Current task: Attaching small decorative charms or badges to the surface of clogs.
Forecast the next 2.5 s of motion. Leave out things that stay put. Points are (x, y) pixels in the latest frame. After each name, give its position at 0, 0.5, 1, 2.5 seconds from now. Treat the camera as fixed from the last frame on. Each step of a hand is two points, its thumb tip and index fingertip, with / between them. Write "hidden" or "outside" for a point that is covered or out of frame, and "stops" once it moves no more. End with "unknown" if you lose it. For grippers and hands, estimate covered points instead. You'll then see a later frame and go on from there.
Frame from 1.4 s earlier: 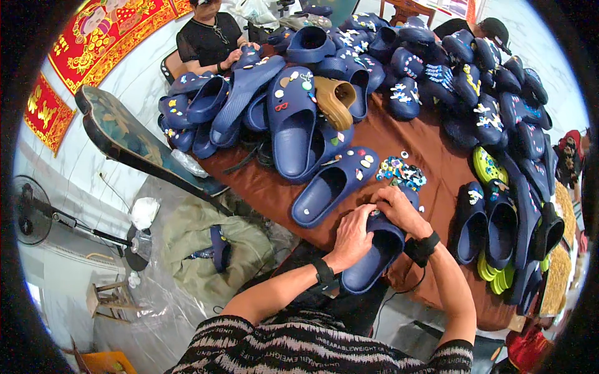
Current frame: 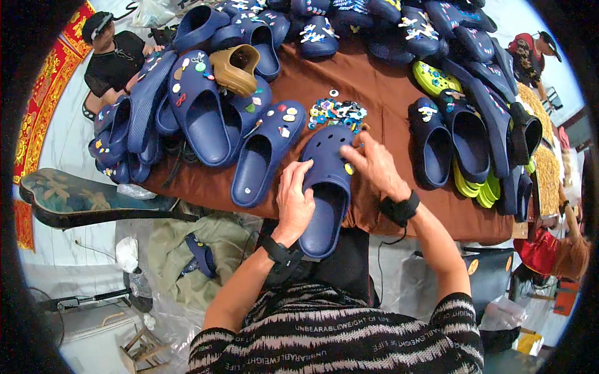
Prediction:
right hand: (343, 150)/(357, 149) (342, 158)/(350, 147) (341, 159)/(345, 156) (371, 107)/(369, 104)

